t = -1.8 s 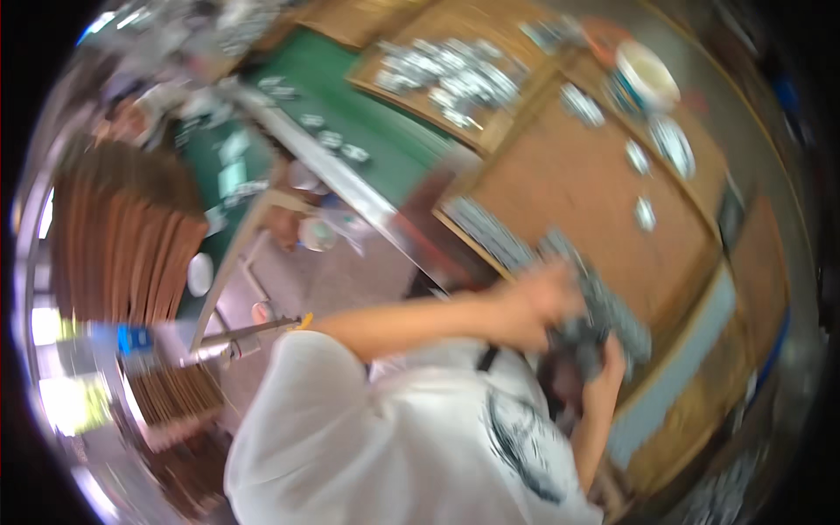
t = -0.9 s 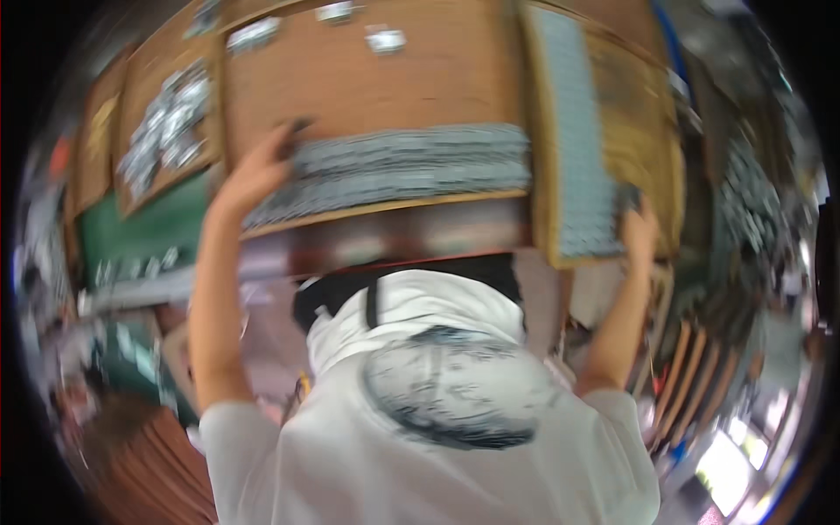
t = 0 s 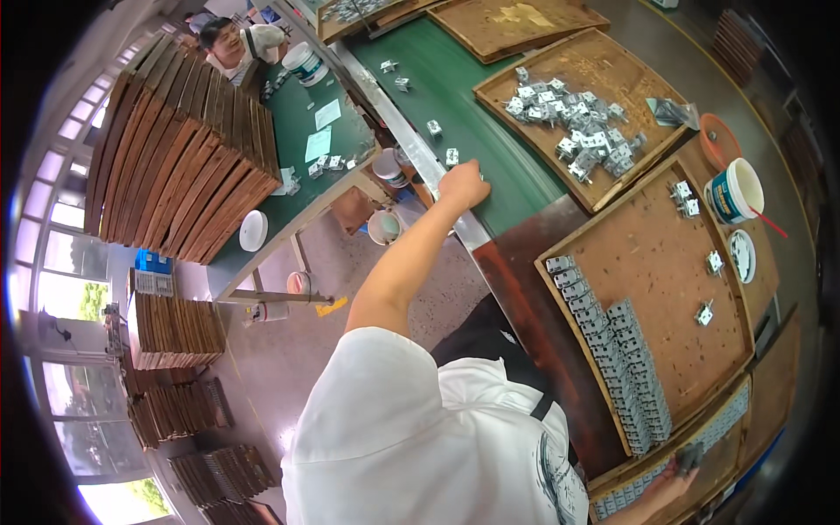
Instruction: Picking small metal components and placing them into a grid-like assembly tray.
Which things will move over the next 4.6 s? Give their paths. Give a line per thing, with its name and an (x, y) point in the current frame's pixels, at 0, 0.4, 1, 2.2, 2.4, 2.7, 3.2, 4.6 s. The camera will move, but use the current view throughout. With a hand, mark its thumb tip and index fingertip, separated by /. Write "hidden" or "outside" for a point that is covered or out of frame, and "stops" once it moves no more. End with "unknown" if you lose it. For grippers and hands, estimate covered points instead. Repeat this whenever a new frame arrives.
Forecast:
metal latch housing: (479, 180) (615, 301) (641, 387) (614, 282) (609, 288) (613, 293) (621, 304) (621, 304)
metal latch housing: (451, 156) (451, 156) (451, 156) (451, 156) (451, 156) (451, 156) (451, 156) (637, 369)
small gray metal cover: (688, 458) (660, 398) (640, 393) hidden hidden hidden hidden hidden
small gray metal cover: hidden hidden hidden hidden hidden hidden (737, 455) (654, 392)
left hand: (483, 182)/(475, 175) (608, 305)/(621, 286) (618, 391)/(640, 375) (594, 276)/(615, 280) (587, 283)/(610, 284) (591, 307)/(619, 291) (558, 192)/(550, 171) (634, 383)/(660, 367)
right hand: (691, 461)/(698, 452) (655, 400)/(666, 386) (632, 400)/(648, 399) (690, 449)/(692, 440) (714, 456)/(715, 449) (740, 411)/(738, 414) (745, 460)/(744, 453) (640, 398)/(659, 389)

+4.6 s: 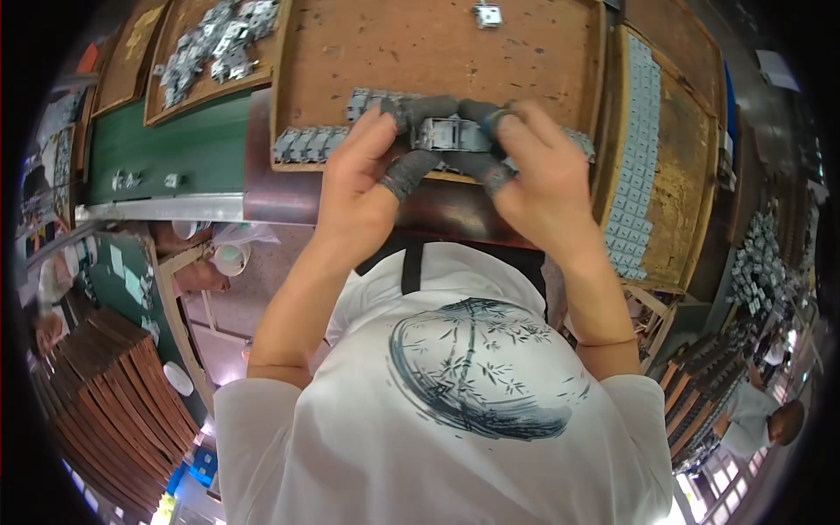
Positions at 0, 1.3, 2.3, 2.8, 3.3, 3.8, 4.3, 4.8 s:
metal latch housing: (440, 134) (320, 99) (331, 110) stops
metal latch housing: (173, 180) (173, 180) (173, 180) (193, 178) (240, 152) (404, 175) (418, 165) (409, 154)
small gray metal cover: hidden hidden (677, 233) (610, 166) (494, 158) (450, 172) (442, 164) hidden
left hand: (428, 158)/(436, 109) (307, 113)/(325, 78) (222, 131)/(204, 122) (193, 171)/(189, 173) (259, 155)/(249, 126) (412, 193)/(416, 144) (421, 182)/(426, 147) (395, 198)/(396, 143)
right hand: (470, 156)/(476, 125) (661, 211)/(657, 201) (675, 228)/(679, 224) (604, 163)/(609, 145) (487, 165)/(488, 133) (460, 189)/(474, 168) (462, 180)/(467, 165) (431, 177)/(436, 162)

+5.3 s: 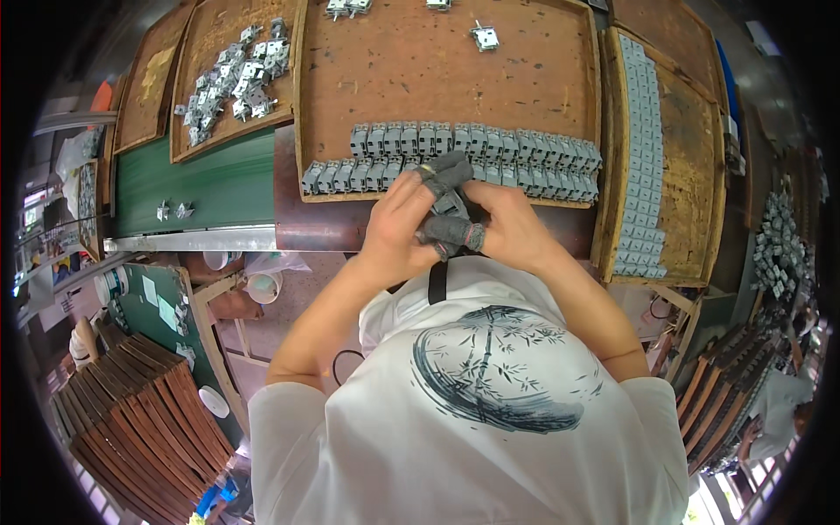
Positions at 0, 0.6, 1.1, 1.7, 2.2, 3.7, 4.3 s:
metal latch housing: (446, 201) (335, 130) (351, 147) hidden hidden hidden hidden
metal latch housing: (486, 38) (486, 38) (486, 38) (441, 41) (298, 195) (316, 148) (327, 130)
small gray metal cover: hidden hidden (657, 245) (649, 189) (389, 170) hidden hidden
left hand: (452, 223)/(457, 164) (316, 149)/(345, 120) (430, 75)/(433, 44) (449, 57)/(439, 43) (329, 199)/(320, 167) (332, 161)/(332, 122) (297, 149)/(331, 116)
right hand: (448, 227)/(462, 203) (679, 243)/(676, 234) (657, 240)/(659, 238) (648, 191)/(650, 172) (383, 188)/(386, 155) (490, 222)/(491, 206) (667, 267)/(672, 255)

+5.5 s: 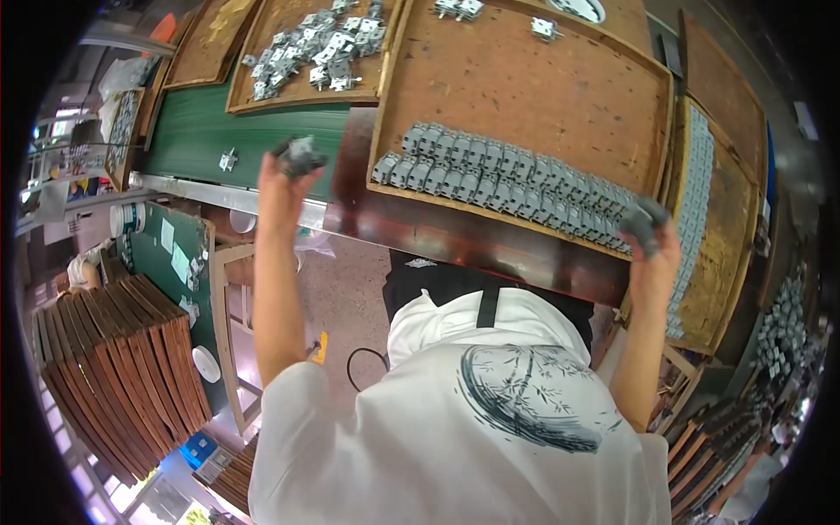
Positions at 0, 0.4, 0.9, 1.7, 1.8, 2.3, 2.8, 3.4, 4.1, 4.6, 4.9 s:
metal latch housing: (302, 152) (515, 218) (530, 214) (443, 188) (390, 129) (397, 135) (398, 127) (399, 136) stops
metal latch housing: (228, 160) (228, 160) (228, 160) (228, 160) (228, 160) (228, 160) (228, 160) (228, 160) (269, 156) (382, 135) (491, 172)
small gray metal cover: (638, 219) (546, 233) (539, 217) hidden hidden hidden hidden hidden hidden hidden hidden
small gray metal cover: hidden hidden hidden hidden hidden hidden hidden hidden (736, 148) (640, 155) (577, 191)
left hand: (292, 156)/(292, 139) (505, 238)/(512, 193) (511, 253)/(526, 194) (445, 202)/(456, 153) (396, 153)/(404, 113) (377, 134)/(403, 120) (356, 147)/(412, 109) (321, 160)/(316, 127) (272, 153)/(260, 153) (375, 129)/(376, 110) (486, 193)/(485, 159)
right hand: (641, 224)/(644, 200) (545, 248)/(566, 226) (541, 233)/(553, 219) (479, 237)/(495, 224) (499, 223)/(505, 218) (553, 244)/(556, 236) (716, 244)/(711, 239) (714, 150)/(713, 146) (732, 159)/(734, 150) (643, 159)/(643, 138) (571, 206)/(571, 181)

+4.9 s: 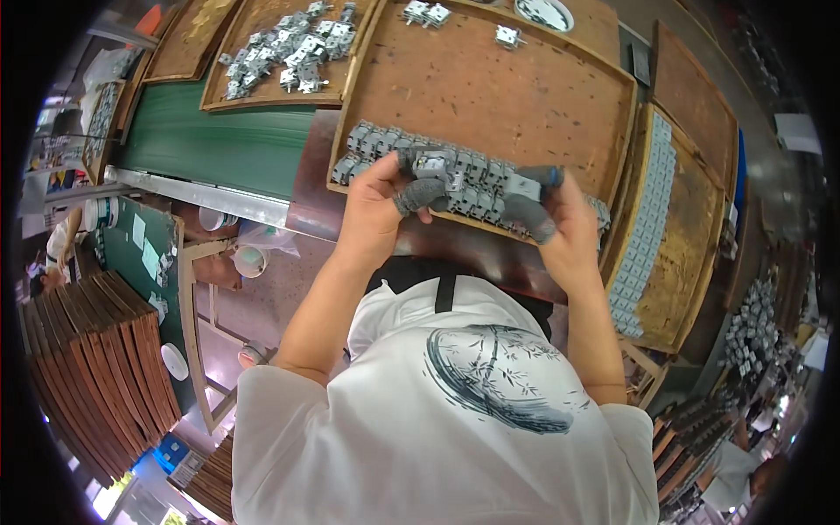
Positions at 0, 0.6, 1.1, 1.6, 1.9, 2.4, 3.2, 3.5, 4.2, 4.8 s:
metal latch housing: (432, 167) (454, 194) (461, 191) (341, 146) (335, 113) (334, 106) (609, 184) (615, 188) (607, 191) (607, 191)
metal latch housing: (507, 37) (507, 37) (507, 37) (507, 37) (507, 37) (507, 37) (507, 37) (507, 37) (508, 72) (508, 118)
small gray metal cover: (524, 188) (479, 195) hidden hidden hidden hidden hidden hidden hidden hidden
small gray metal cover: hidden hidden hidden hidden hidden hidden hidden (669, 162) (638, 152) (590, 141)
left hand: (433, 188)/(435, 158) (449, 214)/(453, 185) (460, 215)/(455, 170) (363, 177)/(362, 145) (328, 132)/(343, 111) (318, 119)/(340, 95) (592, 183)/(590, 168) (588, 190)/(598, 166) (529, 61)/(521, 40) (522, 149)/(527, 125)
right hand: (517, 201)/(519, 179) (496, 208)/(499, 193) (475, 194)/(486, 183) (446, 207)/(451, 189) (458, 214)/(456, 206) (535, 181)/(532, 173) (678, 211)/(674, 202) (671, 161)/(673, 160) (679, 129)/(680, 125) (585, 153)/(588, 133)

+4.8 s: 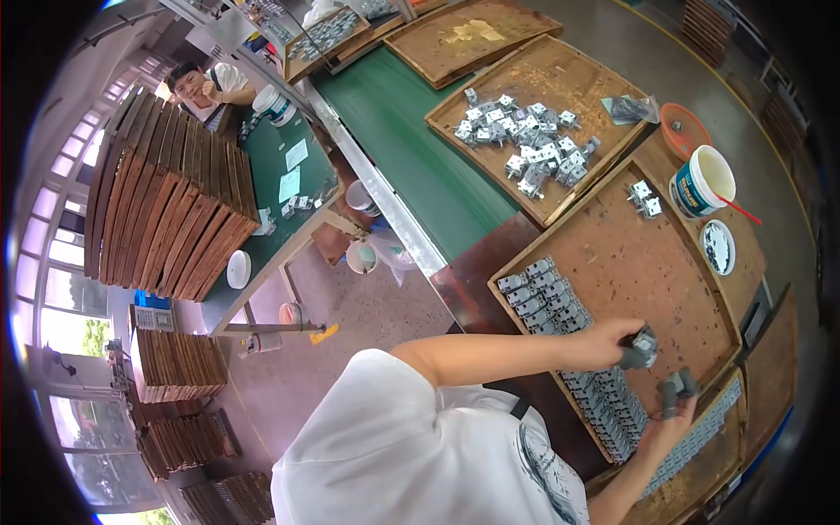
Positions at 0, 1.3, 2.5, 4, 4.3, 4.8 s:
metal latch housing: (644, 344) (600, 389) (596, 400) (663, 428) stops
small gray metal cover: hidden hidden hidden (715, 422) (725, 432) (686, 384)
left hand: (634, 365)/(650, 350) (575, 395)/(602, 374) (565, 404)/(592, 386) (659, 357)/(676, 337) (627, 194)/(626, 174) (631, 204)/(630, 182)
right hand: (668, 390)/(681, 376) (601, 392)/(611, 389) (591, 415)/(598, 410) (720, 420)/(717, 420) (732, 428)/(734, 424) (683, 379)/(691, 370)

